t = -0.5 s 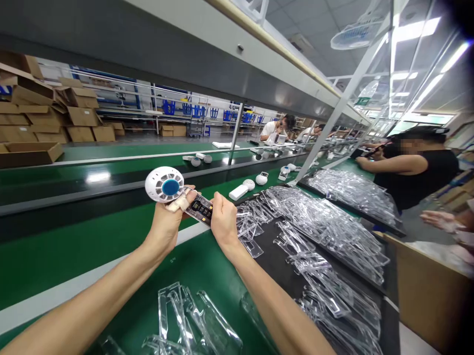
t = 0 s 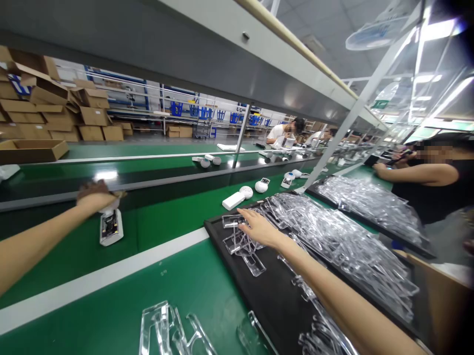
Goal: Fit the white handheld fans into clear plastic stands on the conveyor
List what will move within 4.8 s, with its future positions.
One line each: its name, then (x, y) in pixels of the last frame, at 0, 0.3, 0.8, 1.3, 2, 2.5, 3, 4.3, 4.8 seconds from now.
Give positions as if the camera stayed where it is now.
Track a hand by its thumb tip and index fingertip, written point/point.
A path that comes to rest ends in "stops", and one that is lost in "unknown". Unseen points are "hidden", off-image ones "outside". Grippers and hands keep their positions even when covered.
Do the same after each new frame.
white handheld fan: (101, 219) (42, 234) (42, 234) (42, 234) (42, 234) (42, 234) (42, 234) hidden hidden
white handheld fan: (237, 197) (237, 197) (226, 192) (140, 200) hidden hidden outside outside outside
white handheld fan: (262, 184) (262, 184) (262, 184) (262, 184) (262, 184) (262, 184) (262, 184) (262, 184) (182, 203)
bunch of clear plastic covers: (243, 242) (249, 253) (250, 255) (159, 312) hidden hidden hidden hidden hidden
clear plastic cover: (111, 231) (43, 245) (43, 245) (43, 245) (43, 245) (43, 245) (43, 245) hidden hidden
clear plastic cover: hidden hidden hidden hidden (128, 325) (54, 298) (26, 263) outside outside
clear plastic cover: hidden hidden hidden hidden hidden hidden hidden (234, 254) (228, 234)
right hand: (243, 227)/(238, 211) (240, 235)/(239, 230) (249, 241)/(244, 241) (170, 279)/(162, 278) (135, 288)/(151, 272) (106, 267)/(114, 233) (106, 251)/(121, 216) (246, 261)/(235, 253) (233, 231)/(232, 219)

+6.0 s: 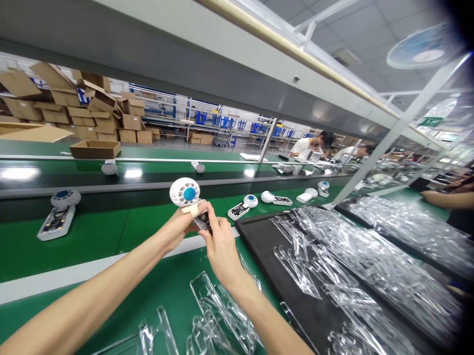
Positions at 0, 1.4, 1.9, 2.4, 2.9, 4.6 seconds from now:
white handheld fan: (193, 204) (119, 208) stops
white handheld fan: (243, 206) hidden (213, 202) (207, 196) (207, 203) (124, 212)
white handheld fan: (276, 198) (276, 198) (276, 198) (276, 198) (276, 198) (217, 207)
clear plastic cover: (203, 221) (117, 216) (117, 216) (117, 216) (117, 216) hidden
clear plastic cover: hidden (257, 233) (226, 212) (214, 208) (226, 214) (126, 220)
right hand: (205, 229)/(207, 205) (239, 240)/(239, 223) (219, 219)/(222, 200) (211, 224)/(216, 199) (237, 199)/(221, 211) (221, 227)/(223, 208)

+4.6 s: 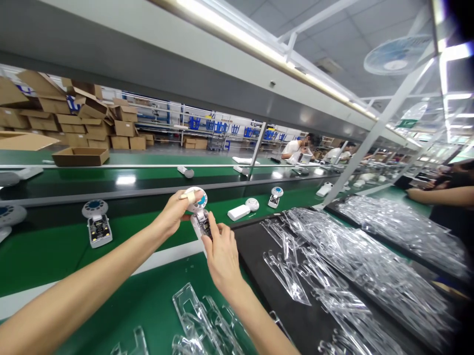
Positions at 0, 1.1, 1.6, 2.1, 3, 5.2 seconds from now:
white handheld fan: (199, 213) (187, 245) (186, 232) (142, 204) (142, 204) hidden
white handheld fan: (243, 209) (243, 209) (243, 209) (243, 209) (189, 217) (125, 217)
white handheld fan: (276, 196) (276, 196) (276, 196) (276, 196) (276, 196) (198, 212)
clear plastic cover: (202, 228) (214, 235) (215, 234) (143, 212) (143, 212) hidden
clear plastic cover: hidden hidden hidden (292, 253) (235, 240) (123, 225)
clear plastic cover: hidden hidden hidden hidden (226, 272) (223, 254)
left hand: (207, 192)/(201, 195) (221, 240)/(214, 221) (225, 230)/(217, 220) unknown
right hand: (206, 233)/(209, 214) (240, 218)/(227, 227) (245, 217)/(227, 229) (282, 278)/(286, 270) (240, 241)/(231, 238) (225, 263)/(223, 245)

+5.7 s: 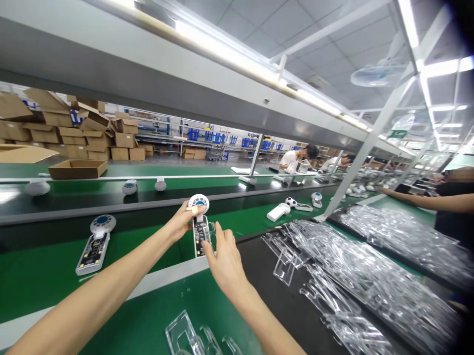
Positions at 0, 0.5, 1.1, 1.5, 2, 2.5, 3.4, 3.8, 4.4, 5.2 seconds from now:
white handheld fan: (200, 223) (202, 223) (205, 233) (217, 231) (229, 237) (166, 228) (139, 235) stops
white handheld fan: (278, 211) (278, 211) (278, 211) (278, 211) (278, 211) (278, 211) (278, 211) (233, 222) (216, 212) (189, 213)
bunch of clear plastic covers: hidden hidden hidden (378, 349) (378, 349) (378, 349) (237, 306) (214, 323) (215, 329) (215, 329)
clear plastic cover: (210, 237) (204, 238) (218, 250) (230, 249) (247, 248) (168, 236) (140, 243) stops
clear plastic cover: hidden hidden hidden hidden hidden hidden hidden hidden (234, 233) (202, 231)
left hand: (206, 208)/(200, 203) (210, 209)/(202, 202) (220, 225)/(216, 227) (223, 228)/(215, 225) (237, 236)/(226, 226) (174, 213)/(156, 213) (197, 223)/(193, 216) (240, 226)/(232, 209) (219, 192)/(218, 193) (201, 201)/(203, 203)
right hand: (206, 243)/(215, 224) (202, 244)/(212, 224) (229, 235)/(222, 232) (239, 229)/(227, 247) (250, 223)/(230, 239) (339, 354)/(342, 301) (248, 308)/(242, 289) (204, 343)/(204, 298) (232, 238)/(230, 230) (201, 242)/(209, 216)

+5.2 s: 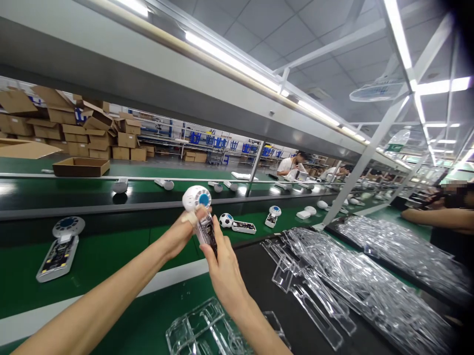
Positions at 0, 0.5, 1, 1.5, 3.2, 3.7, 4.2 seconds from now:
white handheld fan: (201, 215) (202, 227) (154, 226) (133, 227) hidden hidden hidden
white handheld fan with football pattern: (237, 223) (237, 223) (237, 223) (224, 225) (219, 223) (182, 225) (182, 225)
white handheld fan: (273, 216) (273, 216) (273, 216) (273, 216) (273, 216) (273, 216) (220, 228)
clear plastic cover: (207, 234) (219, 240) (150, 234) (133, 236) hidden hidden hidden
clear plastic cover: hidden hidden (282, 258) (270, 253) (224, 237) (173, 235) (173, 235)
clear plastic cover: hidden hidden hidden hidden hidden (278, 248) (266, 251)
left hand: (207, 205)/(208, 207) (222, 226)/(214, 220) (169, 217)/(156, 211) (213, 219)/(204, 218) (222, 220)/(215, 219) unknown
right hand: (205, 244)/(213, 219) (234, 217)/(218, 234) (276, 260)/(289, 262) (257, 247)/(259, 233) (233, 223)/(224, 237) (274, 256)/(277, 248) (265, 267)/(259, 253)

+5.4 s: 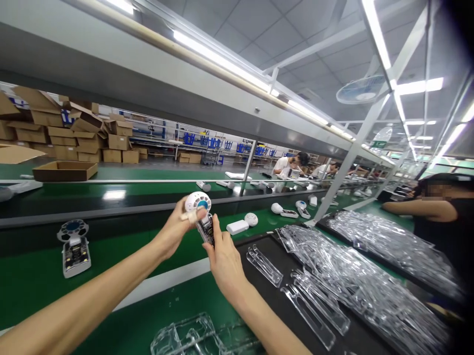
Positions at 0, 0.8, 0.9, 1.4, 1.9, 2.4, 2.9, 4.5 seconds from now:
white handheld fan: (202, 216) (215, 225) (200, 226) (150, 227) (150, 227) (150, 227) (150, 227) hidden
white handheld fan: (242, 224) (242, 224) (242, 224) (242, 224) (210, 212) (205, 213) (193, 211) (120, 233)
white handheld fan: (284, 210) (284, 210) (284, 210) (284, 210) (284, 210) (284, 210) (284, 210) (229, 218)
clear plastic cover: (207, 231) (228, 241) (206, 240) (156, 233) (156, 233) (156, 233) (156, 233) hidden
clear plastic cover: hidden hidden hidden (260, 263) (272, 245) (207, 227) (202, 228) (114, 243)
clear plastic cover: hidden hidden hidden hidden (263, 278) (263, 278) (263, 278) (258, 236)
left hand: (210, 211)/(201, 204) (217, 222)/(210, 223) (202, 224)/(194, 226) (222, 223)/(216, 210) (218, 204)/(211, 196) (199, 188)/(201, 189) (209, 206)/(208, 213) (230, 208)/(223, 206)
right hand: (205, 246)/(209, 220) (227, 225)/(221, 242) (231, 240)/(234, 245) (265, 269)/(261, 269) (272, 240)/(265, 243) (204, 222)/(211, 205) (202, 231)/(207, 209) (256, 242)/(254, 233)

